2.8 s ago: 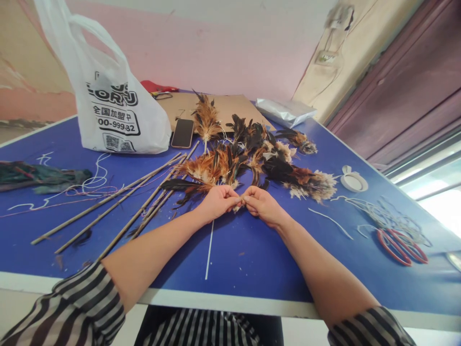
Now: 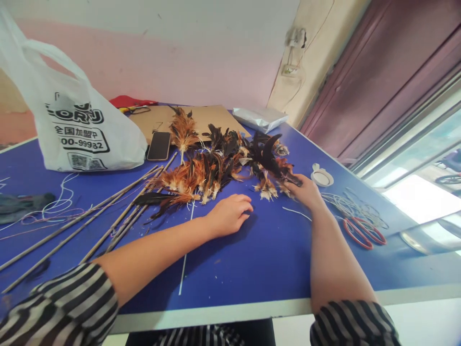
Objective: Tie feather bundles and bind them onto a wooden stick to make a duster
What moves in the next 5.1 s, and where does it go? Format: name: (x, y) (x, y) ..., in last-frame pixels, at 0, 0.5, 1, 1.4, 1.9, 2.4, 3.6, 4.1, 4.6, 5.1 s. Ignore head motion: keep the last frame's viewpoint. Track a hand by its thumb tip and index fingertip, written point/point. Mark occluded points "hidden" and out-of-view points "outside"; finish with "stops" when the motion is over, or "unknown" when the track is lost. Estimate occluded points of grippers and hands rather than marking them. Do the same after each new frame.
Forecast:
large bunch of black, rust and cream feathers: (277, 166) (282, 167) (271, 180) (270, 181) (271, 185) stops
small tuft of dark feathers with cream down: (267, 187) (267, 185) (255, 204) (252, 206) (246, 211) (241, 213) (236, 214) stops
left hand: (247, 216)/(254, 215) (275, 198)/(277, 191) (261, 227)/(258, 211) (256, 230)/(256, 214) (237, 210)/(243, 207) (229, 182)/(229, 186) (232, 214)/(218, 218) (218, 215)/(214, 219) (211, 190)/(207, 188) (230, 193)/(228, 209)
right hand: (286, 184)/(287, 178) (291, 184)/(294, 177) (282, 191)/(282, 183) (283, 192)/(283, 185) (260, 208)/(254, 209) (258, 213)/(242, 200) (236, 209)/(231, 194) (236, 202)/(231, 202) (246, 193)/(242, 192) (244, 193)/(237, 192)

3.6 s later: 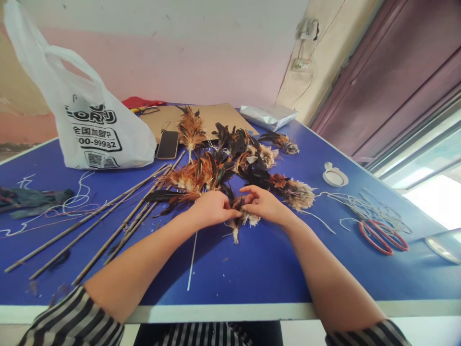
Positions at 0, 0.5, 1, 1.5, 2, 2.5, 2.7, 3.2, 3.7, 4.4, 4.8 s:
small orange feather bundle: hidden hidden hidden (239, 195) (232, 197) (230, 200) (230, 201) (231, 202) (227, 202) (222, 198) (224, 197)
left hand: (240, 213)/(226, 216) (226, 214)/(221, 217) (218, 189)/(215, 186) (239, 192)/(235, 208) (223, 194)/(226, 199) (225, 207)/(230, 206) (230, 208)/(230, 212) (228, 208)/(235, 214) (228, 201)/(225, 213) (222, 196)/(220, 203) (228, 203)/(225, 209)
right hand: (244, 208)/(239, 193) (244, 201)/(239, 201) (255, 192)/(251, 192) (253, 193)/(245, 191) (248, 199)/(238, 193) (245, 200)/(235, 196) (244, 199)/(236, 194) (246, 198)/(237, 193) (239, 203)/(231, 198) (238, 199)/(237, 200) (229, 212)/(229, 214)

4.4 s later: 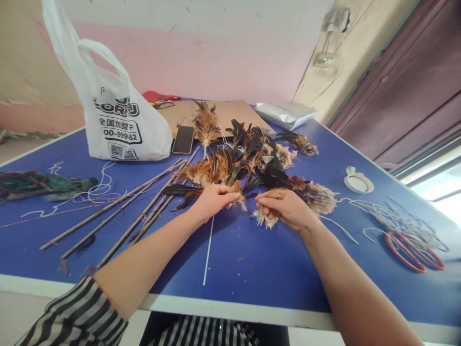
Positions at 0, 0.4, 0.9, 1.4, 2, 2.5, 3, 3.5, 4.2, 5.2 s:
small orange feather bundle: (241, 196) (243, 196) (248, 195) (251, 196) (254, 195) (249, 193) (249, 196) (248, 197) (246, 192) (250, 199)
left hand: (242, 195)/(238, 202) (247, 203)/(243, 208) (244, 196)/(246, 198) (245, 212)/(248, 211) (247, 206)/(250, 207) (248, 207)/(247, 209) (248, 208)/(252, 209) (250, 212)/(248, 214) (245, 205)/(249, 205) (254, 215)/(257, 212)
right hand: (258, 199)/(255, 200) (249, 211)/(246, 213) (249, 204)/(247, 206) (250, 203)/(250, 205) (253, 200)/(252, 203) (252, 196)/(252, 195) (253, 197)/(249, 196) (263, 188)/(262, 187) (259, 205)/(249, 202) (264, 198)/(254, 192)

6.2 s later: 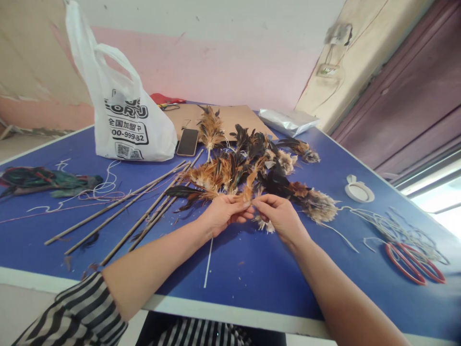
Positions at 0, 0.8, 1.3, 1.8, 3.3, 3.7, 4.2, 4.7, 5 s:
small orange feather bundle: (249, 188) (251, 196) (248, 193) (249, 192) (253, 198) (246, 192) (248, 195) (249, 193) (258, 208)
left hand: (251, 204)/(253, 205) (252, 212)/(254, 213) (251, 207)/(253, 206) (252, 207)/(253, 209) (254, 210)/(251, 216) (250, 206)/(247, 208) (250, 210)/(250, 211) (252, 208)/(252, 208) (258, 221)/(257, 221)
right hand: (254, 202)/(252, 206) (253, 207)/(253, 209) (247, 213)/(251, 193) (250, 211)/(250, 205) (287, 189)/(287, 191) (281, 216)/(277, 217) (286, 225)/(278, 219) (288, 233)/(286, 234) (280, 234)/(276, 235)

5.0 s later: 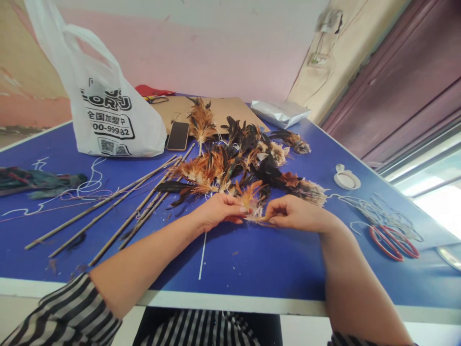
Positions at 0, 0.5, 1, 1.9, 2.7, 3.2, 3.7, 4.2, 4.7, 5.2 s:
small orange feather bundle: (249, 199) (251, 212) (246, 196) (239, 194) (244, 205) (243, 198) (242, 200) (241, 193) (236, 188) (238, 190)
left hand: (250, 212)/(249, 212) (253, 220)/(250, 221) (244, 206)/(242, 207) (238, 200)/(234, 199) (247, 210)/(242, 210) (244, 205)/(240, 206) (242, 204)/(238, 205) (240, 200)/(239, 198) (236, 196)/(237, 194) (240, 198)/(240, 196)
right hand: (271, 223)/(268, 225) (265, 215)/(261, 220) (270, 198)/(268, 198) (258, 205)/(256, 206) (248, 206)/(246, 204) (264, 186)/(262, 180) (254, 192)/(255, 182) (260, 187)/(261, 175) (249, 202)/(234, 194) (247, 203)/(239, 201)

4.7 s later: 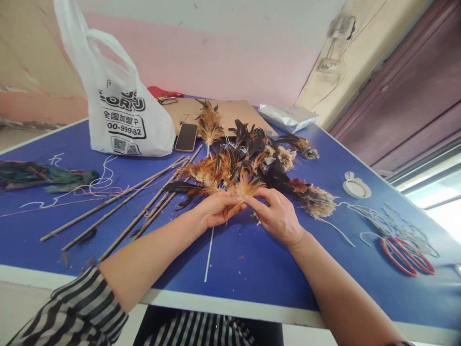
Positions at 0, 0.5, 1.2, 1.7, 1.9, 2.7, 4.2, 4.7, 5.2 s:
left hand: (244, 200)/(245, 198) (248, 202)/(248, 200) (249, 201)/(246, 200) (243, 194)/(242, 193) (242, 195)/(242, 192) (245, 203)/(245, 200) (252, 206)/(252, 206) (251, 203)/(250, 203) (253, 206)/(254, 206)
right hand: (257, 206)/(243, 198) (255, 207)/(247, 205) (248, 211)/(240, 208) (258, 193)/(259, 196) (249, 198)/(251, 199) (250, 212)/(239, 207) (249, 201)/(251, 203) (249, 202)/(248, 195) (251, 209)/(253, 190)

